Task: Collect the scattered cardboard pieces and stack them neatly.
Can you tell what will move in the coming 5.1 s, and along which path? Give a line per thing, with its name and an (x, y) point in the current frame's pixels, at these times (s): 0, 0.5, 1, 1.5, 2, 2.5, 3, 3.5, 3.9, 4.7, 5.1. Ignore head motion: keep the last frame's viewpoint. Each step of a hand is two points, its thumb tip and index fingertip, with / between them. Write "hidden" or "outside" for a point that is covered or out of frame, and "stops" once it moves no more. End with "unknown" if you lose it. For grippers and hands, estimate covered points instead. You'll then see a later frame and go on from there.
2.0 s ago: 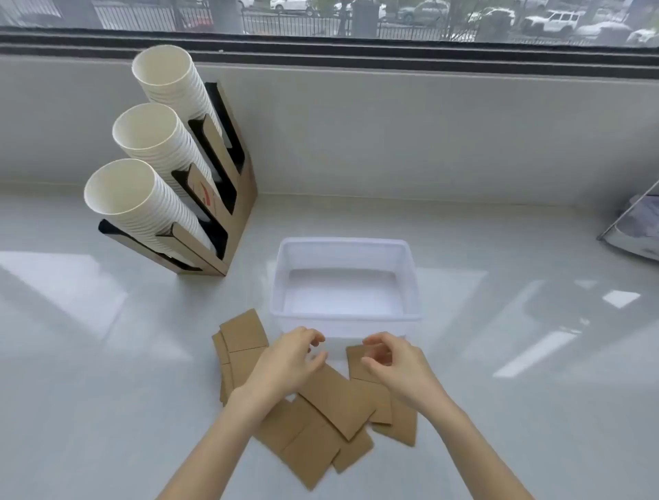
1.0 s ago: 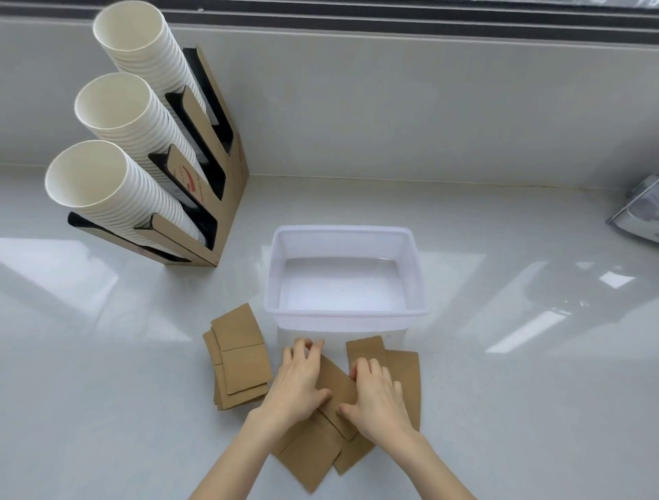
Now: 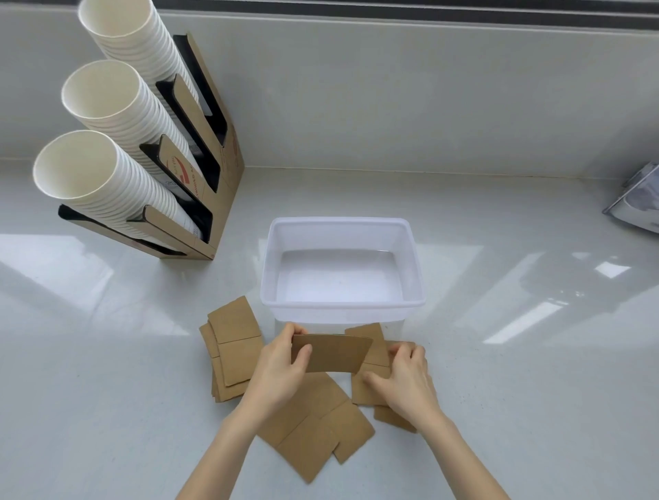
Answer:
brown cardboard sleeve: (329, 353) (321, 351) (323, 360) (317, 361) hidden hidden hidden hidden hidden hidden hidden
brown cardboard sleeve: (371, 365) (373, 363) (383, 361) (367, 372) (343, 369) (323, 363) (319, 362) (315, 362) hidden hidden hidden
brown cardboard sleeve: (396, 392) (396, 392) (396, 392) (396, 392) (396, 392) (391, 384) (394, 369) (363, 365) (338, 368) (285, 377) (281, 394)
brown cardboard sleeve: (337, 413) (337, 413) (337, 413) (337, 413) (337, 413) (337, 413) (337, 413) (337, 413) (337, 413) (337, 413) (325, 443)
left hand: (308, 340)/(310, 337) (300, 336)/(302, 334) (304, 340)/(307, 335) (313, 339)/(325, 341) (324, 355)/(323, 344) (307, 348)/(306, 334) (298, 343)/(303, 331) (304, 342)/(308, 331) (325, 348)/(320, 334) (270, 353)/(265, 335) (265, 362)/(260, 345)
right hand: (365, 369)/(391, 348) (380, 359)/(390, 348) (389, 354)/(382, 346) (376, 352)/(365, 344) (367, 340)/(360, 333) (372, 378)/(417, 365) (411, 366)/(404, 345) (373, 347)/(358, 333) (342, 351)/(340, 332) (329, 416)/(349, 384) (336, 412)/(348, 390)

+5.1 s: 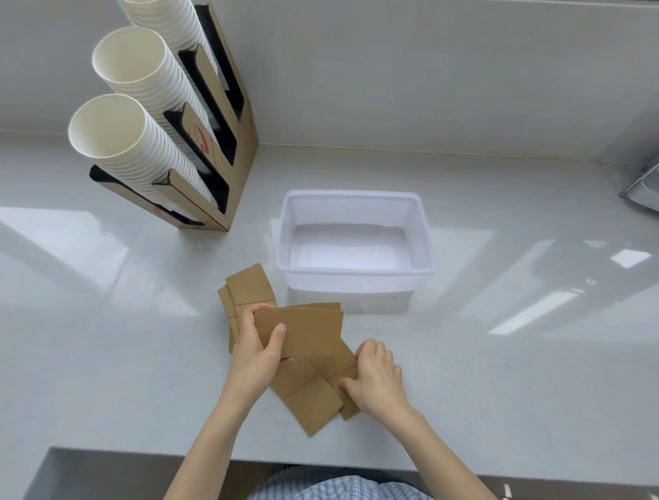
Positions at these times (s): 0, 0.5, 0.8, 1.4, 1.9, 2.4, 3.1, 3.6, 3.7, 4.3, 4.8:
brown cardboard sleeve: (340, 372) (378, 338) (373, 334) (320, 354) (276, 340) (257, 338) (263, 330) (278, 327) (278, 324) hidden hidden
brown cardboard sleeve: (303, 390) (303, 390) (303, 390) (303, 390) (303, 390) (298, 385) (350, 366) (335, 333) (331, 330) (340, 330) hidden
left hand: (280, 319)/(276, 303) (274, 324)/(270, 306) (277, 326)/(275, 309) (304, 328)/(297, 313) (263, 322)/(253, 307) (245, 322)/(233, 308) (251, 313)/(240, 299) (287, 312)/(281, 299) (301, 313)/(290, 300) (326, 318)/(316, 300) (338, 328)/(332, 304)
right hand: (345, 372)/(356, 353) (391, 330)/(382, 317) (384, 322)/(367, 305) (335, 322)/(325, 310) (333, 323)/(340, 299) (295, 402)/(318, 358) (358, 385)/(354, 340) (346, 351)/(341, 304) (343, 348)/(340, 300) (370, 325)/(379, 288) (391, 330)/(379, 305)

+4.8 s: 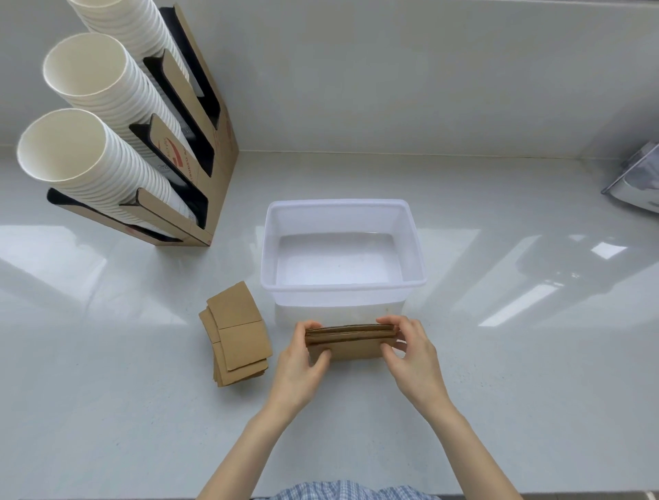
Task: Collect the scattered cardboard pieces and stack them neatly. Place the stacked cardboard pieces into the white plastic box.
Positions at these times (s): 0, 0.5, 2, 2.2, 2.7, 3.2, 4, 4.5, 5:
stack of brown cardboard sleeves: (237, 332) (237, 332) (237, 332) (237, 332) (212, 316) (214, 319) (209, 332) (229, 343) (284, 346)
left hand: (329, 348)/(322, 322) (322, 354)/(317, 321) (229, 291)/(231, 278) (216, 288)/(215, 272) (224, 293)/(220, 274) (218, 310)/(194, 307) (223, 323)/(223, 316) (238, 346)/(245, 320) (288, 339)/(282, 317)
right hand: (384, 346)/(371, 322) (383, 351)/(371, 325) (275, 317)/(276, 309) (258, 314)/(262, 311) (247, 330)/(252, 332) (237, 325)/(264, 307) (222, 334)/(233, 336) (241, 346)/(265, 322) (289, 343)/(301, 313)

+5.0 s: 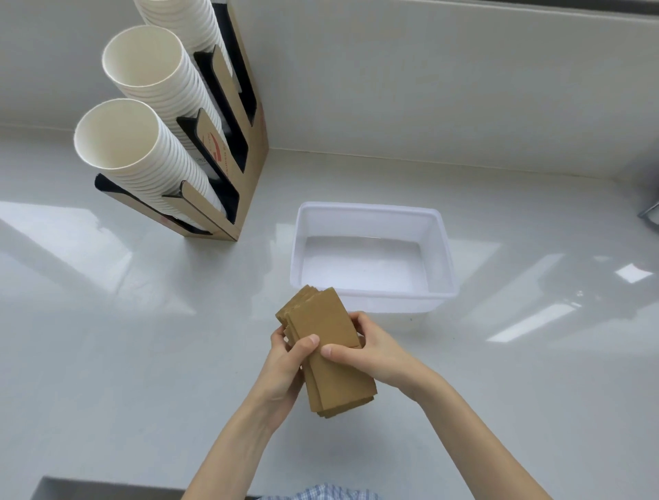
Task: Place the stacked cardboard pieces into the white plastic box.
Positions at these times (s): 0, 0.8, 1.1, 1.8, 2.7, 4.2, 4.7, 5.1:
stack of brown cardboard sleeves: (328, 352) (337, 333) (349, 341) (365, 351) (367, 355) (371, 354) (364, 356) (363, 355)
left hand: (322, 343)/(309, 318) (342, 333)/(300, 302) (334, 351)/(307, 309) (348, 384)/(325, 319) (354, 384)/(322, 308) (354, 379)/(345, 323) stops
right hand: (322, 346)/(331, 317) (352, 365)/(350, 331) (369, 371)/(366, 330) (384, 383)/(398, 322) (375, 386)/(408, 321) (378, 381)/(399, 312) (370, 376)/(367, 314) (372, 378)/(362, 324)

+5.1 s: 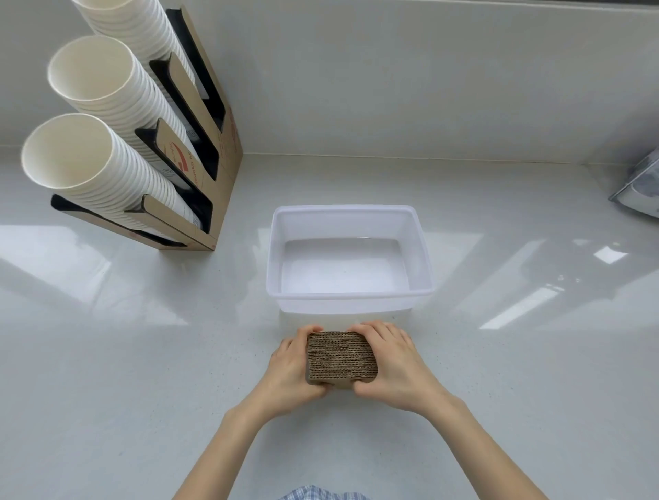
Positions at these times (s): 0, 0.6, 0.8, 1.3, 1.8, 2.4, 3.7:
stack of brown cardboard sleeves: (345, 358) (353, 362) (353, 361) (352, 316) (339, 254) (325, 253) (296, 262)
left hand: (336, 386)/(325, 326) (334, 366)/(330, 317) (331, 347)/(331, 308) (323, 295)/(320, 270) (303, 229)/(308, 229) (268, 242)/(266, 238) (271, 242)/(271, 239)
right hand: (353, 381)/(342, 326) (354, 363)/(354, 332) (352, 353)/(349, 337) (356, 305)/(339, 311) (340, 242)/(326, 254) (326, 243)/(322, 258) (292, 247)/(299, 262)

